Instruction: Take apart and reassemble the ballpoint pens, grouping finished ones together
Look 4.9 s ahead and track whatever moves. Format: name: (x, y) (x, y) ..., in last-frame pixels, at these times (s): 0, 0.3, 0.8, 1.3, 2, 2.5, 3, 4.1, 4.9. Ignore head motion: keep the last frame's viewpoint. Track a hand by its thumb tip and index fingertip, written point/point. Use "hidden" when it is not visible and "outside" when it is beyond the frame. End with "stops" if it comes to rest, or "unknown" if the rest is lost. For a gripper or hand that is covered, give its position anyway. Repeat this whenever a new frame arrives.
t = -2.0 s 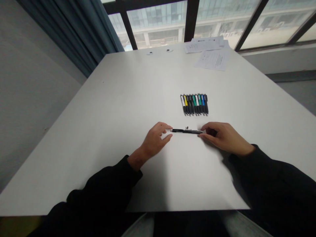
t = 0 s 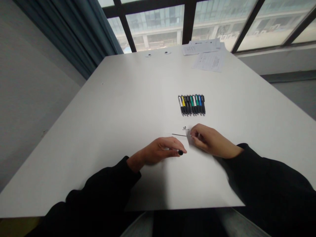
black pen barrel: (180, 152) (182, 146) (183, 145) (183, 147) (186, 147) (186, 146) (185, 145) stops
thin ink refill: (181, 136) (193, 125) (212, 127) (208, 131) (211, 131) hidden hidden hidden hidden
left hand: (181, 156)/(186, 154) (180, 155)/(185, 151) (180, 156)/(185, 153) (180, 156)/(185, 153) (181, 156)/(185, 152) (181, 156)/(186, 153) (181, 154)/(187, 151) (180, 153)/(186, 148) (180, 152)/(186, 147)
right hand: (193, 139)/(193, 139) (204, 129)/(208, 130) (216, 124)/(221, 125) (218, 127)/(224, 128) (219, 127)/(222, 126) (199, 141)/(196, 130) (198, 135)/(193, 128) (193, 136)/(191, 137) (192, 135)/(192, 139)

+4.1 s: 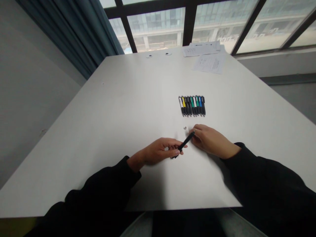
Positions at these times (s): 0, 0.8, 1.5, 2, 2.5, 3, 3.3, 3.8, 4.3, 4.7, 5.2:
right hand: (194, 137)/(191, 138) (192, 136)/(192, 140) (196, 126)/(199, 126) (198, 125)/(198, 123) (194, 128)/(196, 122) (193, 133)/(204, 129) (193, 134)/(207, 130) (198, 124)/(197, 123) (201, 127)/(195, 122) (197, 131)/(191, 126) (198, 132)/(191, 126)

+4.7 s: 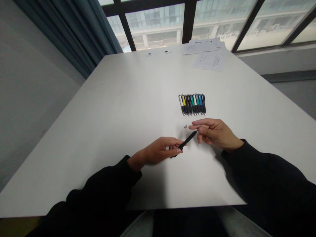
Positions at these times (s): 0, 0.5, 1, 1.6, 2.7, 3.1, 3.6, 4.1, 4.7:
black pen barrel: (185, 143) (185, 143) (185, 143) (184, 142) (174, 134) (177, 136) stops
small metal spring: (198, 130) (198, 130) (198, 130) (197, 129) (187, 122) hidden hidden hidden hidden
silver pen tip cone: (185, 126) (185, 126) (185, 126) (185, 126) (191, 123) (191, 127) (192, 128) (191, 130) (192, 131)
left hand: (183, 153)/(187, 149) (183, 153)/(186, 149) (182, 153)/(186, 150) (183, 152)/(187, 147) (171, 141)/(175, 138) (172, 144)/(177, 141) (172, 143)/(177, 143) (173, 141)/(177, 143) (173, 141)/(176, 146)
right hand: (198, 129)/(192, 124) (198, 130)/(191, 124) (197, 130)/(191, 124) (197, 130)/(195, 127) (191, 126)/(189, 123) (191, 130)/(190, 125) (190, 131)/(190, 127) (189, 132)/(189, 130) (188, 136)/(189, 132)

